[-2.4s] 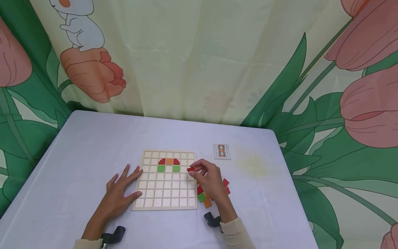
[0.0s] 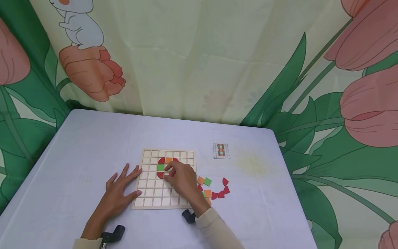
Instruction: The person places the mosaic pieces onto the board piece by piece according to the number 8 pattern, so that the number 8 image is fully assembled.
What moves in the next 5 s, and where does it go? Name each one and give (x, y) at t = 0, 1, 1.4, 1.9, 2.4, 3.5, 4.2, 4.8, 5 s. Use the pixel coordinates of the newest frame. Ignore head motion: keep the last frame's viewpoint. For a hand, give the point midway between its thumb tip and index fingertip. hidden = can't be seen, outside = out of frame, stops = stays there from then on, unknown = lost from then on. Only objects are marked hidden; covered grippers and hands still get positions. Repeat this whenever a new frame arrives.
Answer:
orange square tile: (201, 181) (201, 181) (201, 181) (200, 180) (200, 176) (174, 175) (168, 175) stops
right hand: (166, 175) (201, 173) (207, 175) (203, 182) (201, 178) (175, 175) (171, 175) (172, 174) (177, 173)

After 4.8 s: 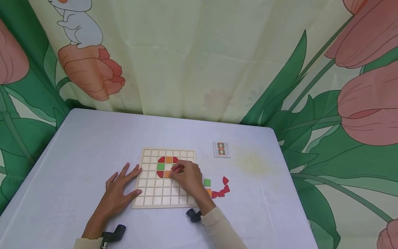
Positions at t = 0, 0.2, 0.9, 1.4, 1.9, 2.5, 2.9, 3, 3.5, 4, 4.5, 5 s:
red quarter-circle tile: (225, 181) (225, 181) (225, 180) (224, 179) (225, 179) (221, 177) (215, 174) (213, 174) (203, 173) (194, 172) (183, 171) (177, 174)
right hand: (172, 173) (177, 172) (209, 172) (226, 174) (227, 178) (222, 178) (215, 175) (212, 175) (204, 174) (194, 174) (185, 173) (180, 174)

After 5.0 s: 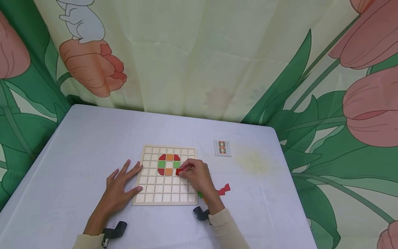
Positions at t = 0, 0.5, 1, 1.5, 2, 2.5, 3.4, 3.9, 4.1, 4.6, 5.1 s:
right hand: (181, 172) (179, 172) (178, 171) (182, 173) (200, 172) (210, 175) (203, 183) (202, 187) (201, 187) (202, 188) (204, 185)

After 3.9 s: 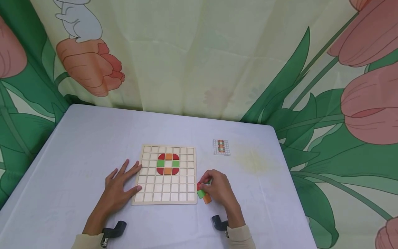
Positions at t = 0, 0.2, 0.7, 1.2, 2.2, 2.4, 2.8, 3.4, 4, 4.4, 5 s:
red quarter-circle tile: (199, 185) (199, 185) (199, 187) (200, 183) (169, 178) (162, 178) stops
right hand: (202, 186) (200, 186) (202, 187) (204, 184) (172, 178) (165, 178) (161, 178) (160, 179) (186, 175) (209, 184) (209, 191)

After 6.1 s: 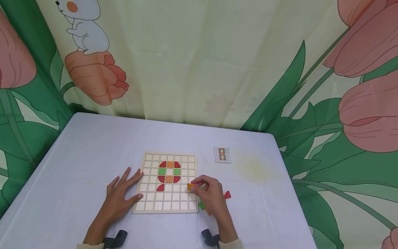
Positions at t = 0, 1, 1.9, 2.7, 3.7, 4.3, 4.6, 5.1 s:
orange square tile: (191, 187) (168, 186) stops
red quarter-circle tile: (228, 195) (228, 195) (228, 195) (227, 192) (227, 193) (222, 191) (208, 190) (208, 198)
right hand: (192, 186) (171, 187) (186, 186) (229, 191) (231, 193) (224, 189) (208, 191) (211, 195)

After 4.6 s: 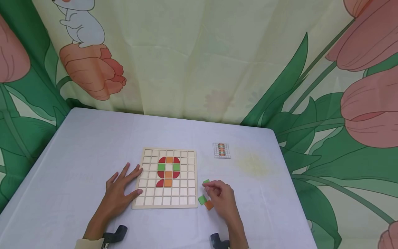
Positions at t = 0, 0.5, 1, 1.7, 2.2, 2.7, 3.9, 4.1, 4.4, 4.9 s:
red quarter-circle tile: (208, 186) (207, 194) (207, 196) (185, 185) (176, 181) stops
green square tile: (206, 182) (206, 182) (206, 182) (206, 182) (206, 182) (206, 182) (207, 182) (205, 182) (200, 181) (185, 183)
right hand: (208, 187) (210, 191) (209, 197) (188, 185) (179, 182) (177, 184) (209, 183) (208, 185) (203, 184) (187, 184)

